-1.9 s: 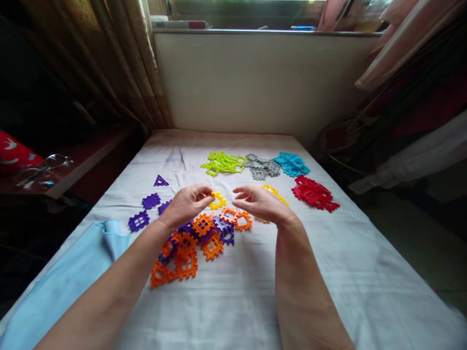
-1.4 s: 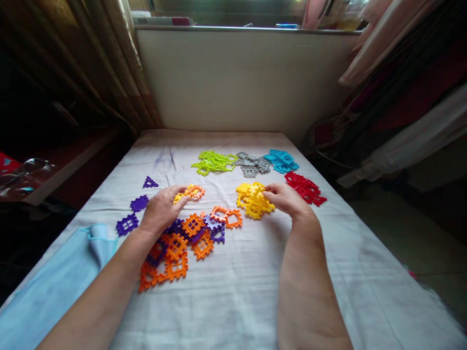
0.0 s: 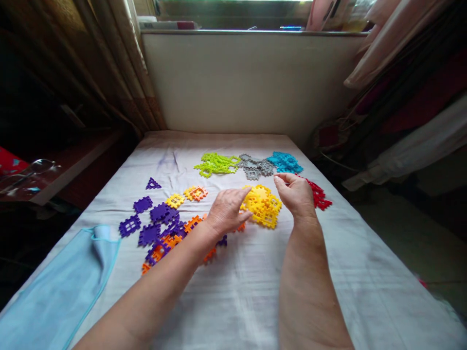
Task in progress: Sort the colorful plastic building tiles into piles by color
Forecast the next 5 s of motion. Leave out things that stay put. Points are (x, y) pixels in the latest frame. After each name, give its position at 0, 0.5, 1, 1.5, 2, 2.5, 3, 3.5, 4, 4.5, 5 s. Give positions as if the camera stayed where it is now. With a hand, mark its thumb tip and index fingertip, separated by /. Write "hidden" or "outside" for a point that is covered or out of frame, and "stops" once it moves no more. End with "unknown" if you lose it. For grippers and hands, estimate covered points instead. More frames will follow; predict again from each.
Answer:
yellow square frame tile: (193, 193) (194, 194) (195, 195) (196, 184) (238, 197) (238, 197) hidden hidden hidden hidden hidden
yellow window tile: (174, 201) (174, 201) (174, 201) (174, 201) (174, 201) (177, 195) (243, 196) hidden hidden hidden hidden
orange square frame tile: (239, 226) (239, 226) (239, 226) (239, 226) (239, 226) (239, 226) (239, 226) (233, 228) (222, 226) (219, 229) (211, 220)
orange square frame tile: (220, 217) (220, 217) (220, 217) (220, 217) (220, 217) (220, 217) (220, 217) (220, 217) (220, 217) (220, 217) (205, 208)
orange square frame tile: (200, 194) (200, 194) (200, 194) (200, 194) (200, 194) (200, 194) (200, 194) (200, 194) (200, 194) (200, 194) (194, 208)
orange window tile: (193, 224) (193, 224) (193, 224) (193, 224) (193, 224) (193, 224) (191, 226) (188, 230) (183, 233) (177, 237) (172, 220)
orange window tile: (178, 269) (178, 269) (178, 269) (178, 269) (178, 269) (178, 269) hidden hidden hidden (181, 264) (157, 247)
purple triangle tile: (219, 237) (219, 237) (219, 237) (219, 237) (219, 237) (219, 237) (219, 237) (219, 237) (219, 237) (219, 237) (207, 242)
left hand: (249, 213)/(250, 189) (217, 196)/(215, 186) (201, 194)/(201, 188) (199, 192)/(199, 181) (229, 201)/(228, 186) (182, 201)/(177, 190) (243, 207)/(240, 186) (234, 233)/(231, 222) (223, 233)/(223, 221) (188, 267)/(184, 229) (162, 218)/(163, 206)
right hand: (275, 179)/(272, 179) (287, 171)/(283, 172) (283, 172)/(278, 173) (282, 171)/(278, 172) (282, 171)/(278, 173) (276, 172)/(273, 174) (270, 176)/(266, 178) (232, 207)/(229, 199) (244, 197)/(241, 190) (216, 242)/(215, 219) (215, 214)/(210, 205)

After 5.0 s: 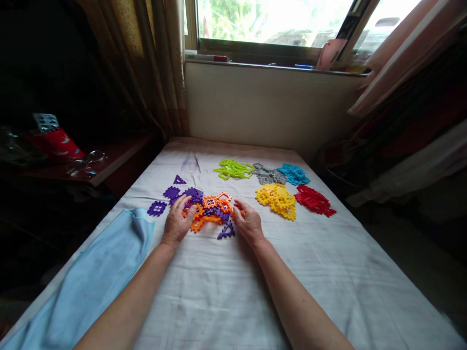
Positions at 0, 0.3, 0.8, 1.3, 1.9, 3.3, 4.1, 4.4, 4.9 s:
orange square frame tile: (233, 212) (237, 215) (241, 219) (240, 223) (240, 187) (239, 188) hidden hidden hidden
orange square frame tile: (224, 204) (227, 204) (227, 204) (227, 204) (227, 204) (232, 201) (238, 189) (238, 189) hidden
orange window tile: (211, 203) (222, 196) (222, 196) (222, 196) (222, 196) (222, 196) (213, 197) (214, 194) (237, 186)
orange triangle tile: (188, 247) (188, 247) (188, 247) (186, 216) (180, 216) stops
purple triangle tile: (179, 181) (179, 181) (181, 180) (194, 182) stops
purple window tile: (157, 208) (162, 207) (171, 205) (180, 203) stops
purple solid square tile: (171, 193) (171, 193) (183, 185) (189, 193) (186, 191) stops
large purple solid tile: (193, 195) (205, 193) stops
left hand: (192, 207)/(190, 197) (173, 196)/(163, 192) (189, 185)/(179, 180) (188, 198)/(185, 192) (168, 201)/(169, 196) (169, 199)/(172, 196) (172, 199)/(175, 197) stops
right hand: (234, 208)/(230, 201) (237, 214)/(234, 207) (240, 218)/(239, 209) (235, 230)/(237, 215) (236, 191)/(239, 183) (233, 208)/(230, 198) (215, 207)/(215, 198) (217, 203)/(217, 195) (232, 199)/(231, 197)

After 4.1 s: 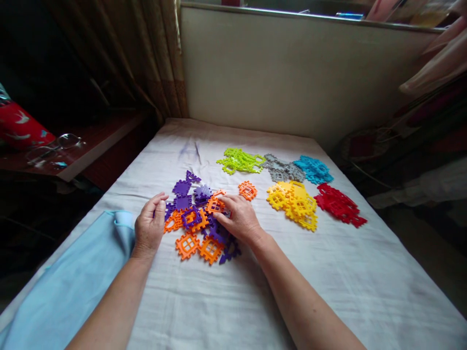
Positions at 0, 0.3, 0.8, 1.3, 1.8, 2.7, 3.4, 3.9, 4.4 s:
orange square frame tile: (224, 200) (224, 200) (224, 200) (224, 200) (224, 200) (224, 200) (245, 192) (255, 198) hidden
orange window tile: (215, 205) (216, 200) (246, 188) (247, 190) (247, 190) hidden hidden hidden hidden
purple window tile: (220, 231) (220, 231) (220, 231) (220, 231) (220, 231) (220, 231) (220, 231) (236, 231) (246, 231)
right hand: (216, 211)/(217, 199) (219, 207)/(220, 195) (238, 202)/(237, 198) (237, 212)/(225, 206) (238, 219)/(233, 217) (233, 202)/(230, 197) (243, 191)/(242, 189) (213, 241)/(212, 218) (242, 234)/(239, 227)

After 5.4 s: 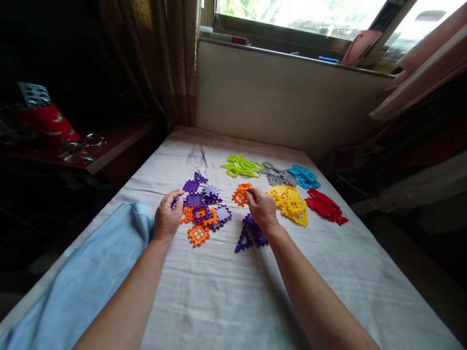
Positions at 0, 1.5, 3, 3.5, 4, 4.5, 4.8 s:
orange window tile: (209, 218) (209, 218) (202, 217) (211, 204) (253, 191) hidden hidden
left hand: (180, 198)/(183, 194) (209, 218)/(210, 204) (174, 197)/(176, 192) stops
right hand: (247, 194)/(243, 194) (216, 220)/(216, 206) (207, 221)/(204, 213) (214, 211)/(214, 200) (253, 186)/(257, 186) (223, 205)/(222, 203) (192, 246)/(198, 228)

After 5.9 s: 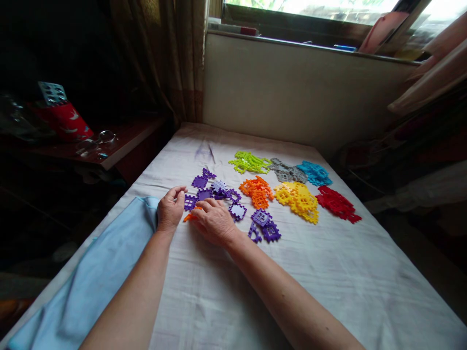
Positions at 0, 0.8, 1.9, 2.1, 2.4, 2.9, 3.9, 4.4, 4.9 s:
orange triangle tile: (191, 216) (244, 183) hidden hidden hidden hidden hidden hidden hidden
purple window tile: (190, 202) (190, 202) (177, 210) (175, 212) hidden hidden hidden (192, 236) (192, 236)
purple triangle tile: (254, 234) (254, 234) (249, 254) stops
purple window tile: (261, 218) (261, 218) (238, 225) (232, 240) (236, 242) stops
purple square frame tile: (238, 211) (238, 211) (246, 198) (243, 204) (240, 204) (282, 224) (285, 227) stops
large purple solid tile: (220, 187) (220, 187) (227, 205) (222, 212) (220, 214) (226, 215) stops
gray plastic tile: hidden hidden hidden hidden (256, 238) (256, 238) (256, 238) (260, 240) (273, 230)
left hand: (182, 191)/(185, 187) (183, 192)/(186, 187) (226, 211)/(226, 199) (214, 216)/(214, 202) (207, 215)/(200, 203) (223, 239)/(214, 215) (224, 243)/(223, 220) (230, 256)/(235, 233) (228, 252)/(233, 238)
right hand: (194, 219)/(194, 214) (246, 177)/(242, 178) (234, 233)/(235, 215) (238, 227)/(232, 214) (243, 213)/(238, 209) (278, 229)/(278, 228) (286, 233)/(289, 228) (255, 241)/(252, 235) (269, 229)/(266, 228)

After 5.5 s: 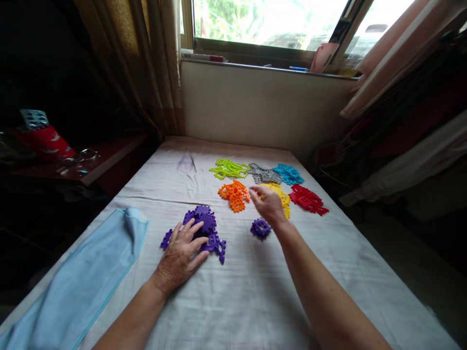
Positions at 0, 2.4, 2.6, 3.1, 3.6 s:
dark smartphone: hidden (106, 265) (104, 264) (106, 265) (98, 273)
left hand: (205, 251)/(209, 241) (113, 262)/(99, 272) (112, 267)/(89, 265) (116, 273)/(90, 265) (81, 263)/(76, 261)
right hand: (251, 192)/(249, 191) (275, 224)/(271, 222) (275, 224)/(271, 222) (271, 225)/(267, 223) (269, 227)/(265, 225)

